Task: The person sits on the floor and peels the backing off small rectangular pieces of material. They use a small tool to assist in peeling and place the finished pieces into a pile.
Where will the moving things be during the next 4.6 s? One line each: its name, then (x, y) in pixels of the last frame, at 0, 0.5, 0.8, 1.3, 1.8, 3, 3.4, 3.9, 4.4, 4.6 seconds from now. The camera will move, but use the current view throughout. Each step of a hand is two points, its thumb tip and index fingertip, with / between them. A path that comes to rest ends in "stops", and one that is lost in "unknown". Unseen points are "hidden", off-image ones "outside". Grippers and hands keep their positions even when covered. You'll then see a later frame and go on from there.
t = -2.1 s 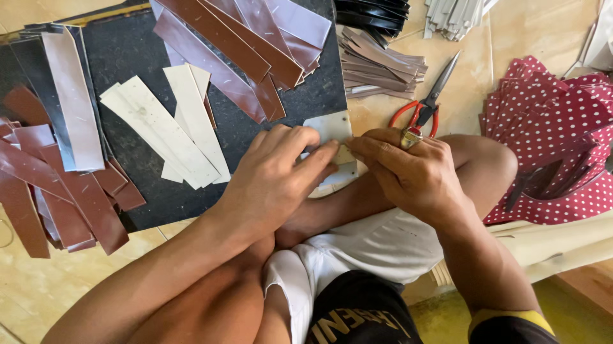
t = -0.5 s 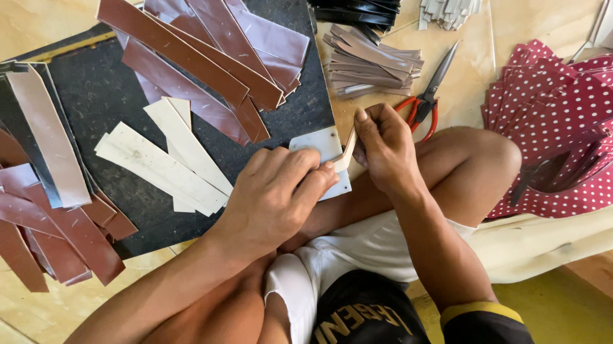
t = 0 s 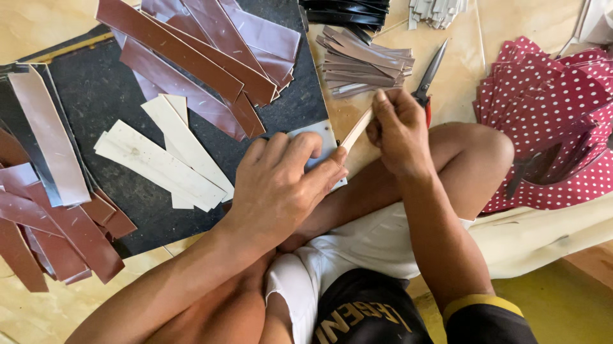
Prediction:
cream-backed leather strip: (355, 132) (329, 166) (326, 167) (323, 162) (329, 163) (336, 148) (341, 137) (375, 117) (375, 66) hidden
left hand: (342, 172)/(336, 163) (330, 163)/(335, 135) (307, 188)/(304, 174) (312, 181)/(312, 163) (302, 192)/(314, 167) (321, 171)/(327, 153) (329, 168)/(332, 153) (340, 182)/(351, 148) (139, 164)/(126, 147) (169, 170)/(163, 151)
right hand: (380, 93)/(374, 104) (333, 220)/(345, 205) (349, 171)/(348, 157) (347, 161)/(338, 153) (352, 160)/(339, 156) (343, 114)/(344, 126) (344, 102)/(344, 113) (408, 76)/(403, 86) (408, 67)/(416, 55) (290, 168)/(291, 153)

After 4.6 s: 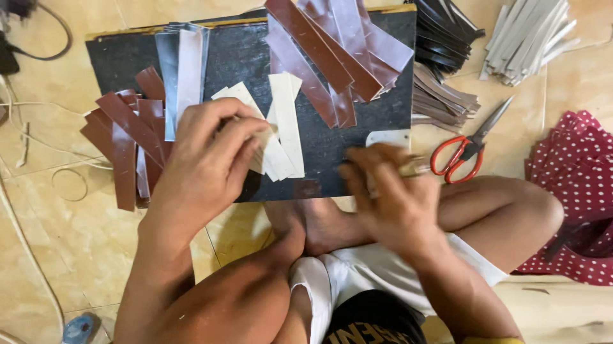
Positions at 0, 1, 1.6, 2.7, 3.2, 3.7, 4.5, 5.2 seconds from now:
cream-backed leather strip: (287, 124) (350, 161) (384, 170) (392, 166) (396, 160) (421, 146) (383, 168) (384, 166)
left hand: (262, 142)/(266, 124) (314, 165)/(317, 142) (367, 182)/(377, 159) (387, 177)/(388, 169) (395, 178)/(390, 169) (409, 183)/(416, 158) (370, 184)/(384, 141) (367, 182)/(377, 163)
right hand: (355, 168)/(362, 154) (392, 158)/(375, 141) (402, 176)/(397, 163) (402, 145)/(398, 156) (402, 132)/(396, 144) (455, 115)/(445, 129) (397, 171)/(398, 153) (401, 176)/(395, 162)

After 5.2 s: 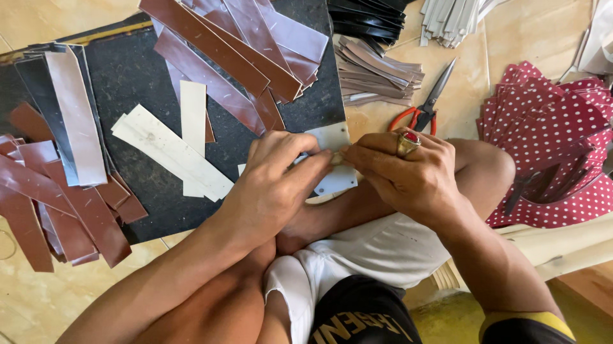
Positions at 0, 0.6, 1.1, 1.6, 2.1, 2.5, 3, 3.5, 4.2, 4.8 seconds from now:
cream-backed leather strip: (336, 158) (344, 148) (346, 150) (353, 138) (394, 104) (383, 68) hidden hidden hidden hidden
cream-backed leather strip: (179, 150) (179, 150) (179, 150) (179, 150) (179, 150) (179, 150) (192, 142) (347, 122) (333, 156) (339, 153)
left hand: (323, 177)/(328, 157) (331, 174)/(339, 154) (330, 169)/(339, 152) (337, 168)/(345, 149) (346, 182)/(359, 148) (191, 146)/(186, 127) (185, 174)/(178, 160) (178, 174)/(169, 167) (312, 173)/(324, 145) (318, 177)/(328, 156)
right hand: (358, 164)/(348, 152) (356, 138)/(356, 139) (358, 122)/(356, 133) (362, 102)/(363, 119) (439, 77)/(431, 87) (409, 73)/(416, 68) (225, 190)/(234, 160) (323, 190)/(319, 167) (351, 158)/(347, 142) (367, 143)/(365, 131)

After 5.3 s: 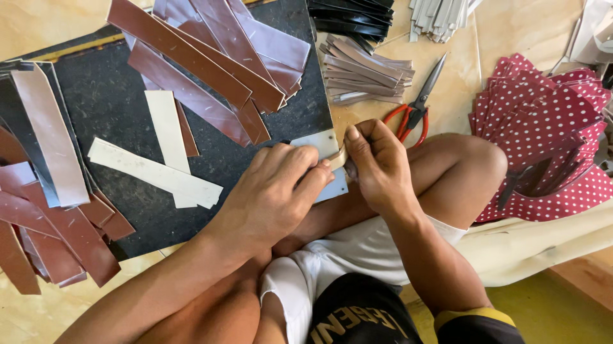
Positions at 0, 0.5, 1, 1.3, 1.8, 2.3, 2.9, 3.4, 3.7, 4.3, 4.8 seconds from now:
cream-backed leather strip: (336, 160) (347, 143) (376, 168) (325, 176) (325, 171) (330, 172) (334, 156) (340, 147) (345, 137) (367, 63) (352, 52)
cream-backed leather strip: (155, 172) (155, 172) (155, 172) (155, 172) (155, 172) (155, 172) (155, 172) (155, 172) (155, 172) (155, 172) (200, 176)
left hand: (324, 181)/(322, 170) (334, 175)/(333, 160) (345, 185)/(346, 143) (302, 195)/(313, 166) (304, 189)/(315, 162) (303, 195)/(316, 171) (312, 183)/(322, 161) (316, 180)/(326, 157) (326, 177)/(331, 155) (173, 167)/(168, 137) (182, 186)/(179, 157)
right hand: (350, 130)/(348, 141) (364, 107)/(360, 118) (425, 207)/(428, 196) (334, 203)/(344, 193) (344, 173)/(340, 158) (359, 169)/(347, 155) (342, 133)/(341, 144) (350, 109)/(349, 124) (357, 101)/(357, 114) (403, 71)/(407, 62) (225, 193)/(223, 168)

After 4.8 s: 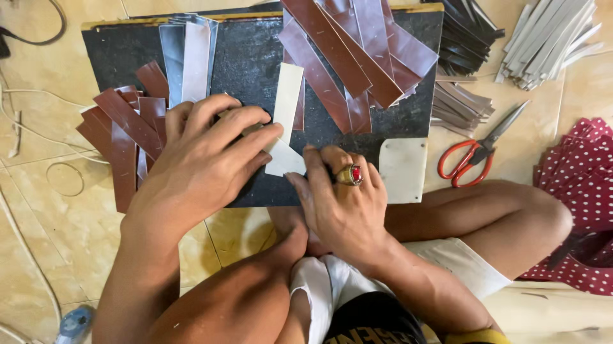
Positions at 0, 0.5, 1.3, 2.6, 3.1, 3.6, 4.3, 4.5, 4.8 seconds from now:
cream-backed leather strip: (283, 156) (321, 152) (394, 172) (402, 181) (401, 174) (407, 167) (471, 149) (404, 170) (391, 183)
cream-backed leather strip: hidden (298, 164) (269, 131) stops
left hand: (267, 159)/(277, 133) (255, 158)/(268, 136) (213, 131)/(213, 94) (369, 197)/(379, 185) (382, 189)/(389, 179) (391, 189)/(396, 175) (407, 204)/(419, 179) (408, 171)/(418, 150) (347, 198)/(375, 175)
right hand: (298, 177)/(306, 153) (373, 184)/(373, 178) (420, 224)/(425, 212) (418, 184)/(419, 167) (406, 158)/(401, 168) (412, 141)/(406, 152) (525, 171)/(512, 173) (384, 230)/(406, 226) (401, 197)/(408, 180)

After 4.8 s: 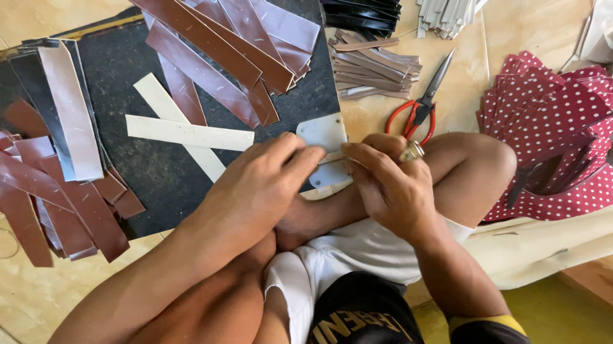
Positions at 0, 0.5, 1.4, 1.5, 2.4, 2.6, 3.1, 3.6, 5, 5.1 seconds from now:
cream-backed leather strip: (332, 157) (333, 154) (341, 145) (343, 145) (353, 123) (380, 112) (377, 64) (368, 68) stops
cream-backed leather strip: (190, 134) (190, 134) (190, 134) (190, 134) (190, 134) (190, 134) (189, 132) (231, 163) (342, 150) (342, 149)
left hand: (296, 183)/(318, 152) (307, 180)/(323, 150) (323, 165)/(333, 144) (325, 166)/(333, 145) (341, 153)/(340, 140) (329, 176)/(344, 151) (239, 151)/(245, 123) (326, 175)/(336, 143) (325, 165)/(332, 149) (326, 163)/(328, 153)
right hand: (353, 169)/(352, 150) (356, 160)/(343, 147) (350, 126)/(349, 137) (351, 122)/(350, 135) (365, 89)/(365, 104) (427, 76)/(418, 84) (414, 66)/(422, 58) (391, 126)/(390, 116) (350, 131)/(350, 139) (353, 128)/(351, 139)

